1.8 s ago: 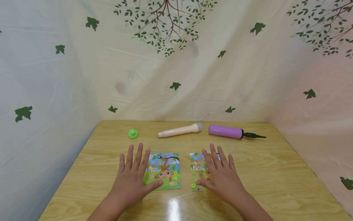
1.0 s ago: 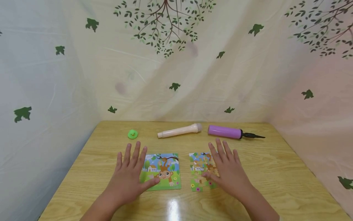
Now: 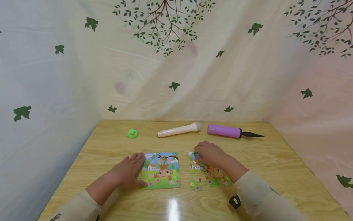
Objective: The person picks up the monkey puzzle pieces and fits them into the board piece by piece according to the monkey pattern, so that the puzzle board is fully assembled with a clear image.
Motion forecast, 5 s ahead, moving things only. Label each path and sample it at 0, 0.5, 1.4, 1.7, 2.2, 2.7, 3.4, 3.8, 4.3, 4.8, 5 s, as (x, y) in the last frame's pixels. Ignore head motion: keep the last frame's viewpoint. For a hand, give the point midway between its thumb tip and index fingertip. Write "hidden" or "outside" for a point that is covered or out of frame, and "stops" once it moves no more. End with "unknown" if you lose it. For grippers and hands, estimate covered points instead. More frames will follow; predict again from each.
sky and cloud corner puzzle piece: (194, 157) (193, 157) (169, 157) (158, 158) (152, 158) stops
right hand: (196, 156) (195, 157) (171, 157) (162, 160) (155, 160) (154, 161) (153, 160) (153, 160) (165, 155) (193, 148) (200, 149)

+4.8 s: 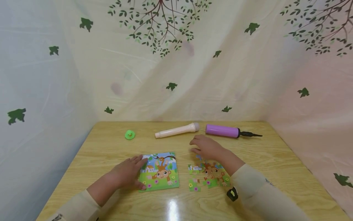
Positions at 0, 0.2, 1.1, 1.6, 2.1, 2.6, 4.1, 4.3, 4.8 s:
sky and branch edge puzzle piece: (203, 157) (203, 157) (202, 156) (195, 153) (174, 154) (159, 159) stops
right hand: (191, 148) (198, 150) (206, 157) (200, 154) (177, 155) (165, 161) (161, 161) (162, 161) (183, 150)

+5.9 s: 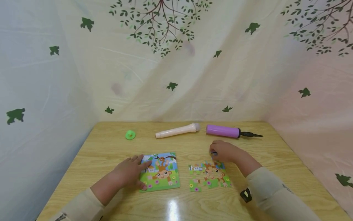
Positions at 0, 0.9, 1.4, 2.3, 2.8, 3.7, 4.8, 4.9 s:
tree branch corner puzzle piece: (215, 156) (192, 153) (173, 157) (168, 158) stops
house picture puzzle piece: (195, 169) (195, 169) (195, 169) (195, 169) (195, 169) (195, 169) (192, 166) (188, 166)
right hand: (213, 156) (190, 152) (171, 157) (165, 161) (166, 160) (190, 160) (192, 163) (189, 162)

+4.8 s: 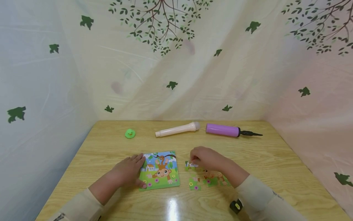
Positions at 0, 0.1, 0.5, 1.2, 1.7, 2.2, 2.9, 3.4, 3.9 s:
house picture puzzle piece: (192, 165) (188, 165) (170, 166) (152, 168) stops
right hand: (192, 162) (189, 161) (172, 164) (152, 166) (155, 170) (154, 170) (162, 164) (196, 155) (210, 167)

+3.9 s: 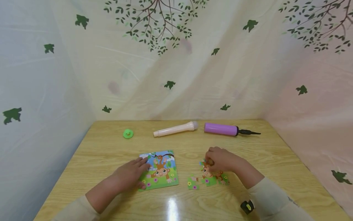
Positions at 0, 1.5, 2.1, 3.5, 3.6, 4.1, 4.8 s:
monkey face puzzle piece: (207, 168) (172, 167) (158, 168) stops
right hand: (208, 167) (176, 165) (162, 168) (162, 169) (161, 169) (163, 169) (165, 167)

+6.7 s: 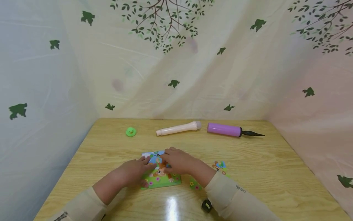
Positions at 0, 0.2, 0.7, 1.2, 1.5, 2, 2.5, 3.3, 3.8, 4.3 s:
monkey ear and tree puzzle piece: (220, 166) (220, 166) (220, 166) (220, 165) (220, 165) (213, 163) (198, 163) (170, 166) stops
right hand: (164, 169) (164, 168) (169, 167) (202, 156) (218, 168) (211, 166) (197, 165) (168, 168) (166, 169) (169, 169)

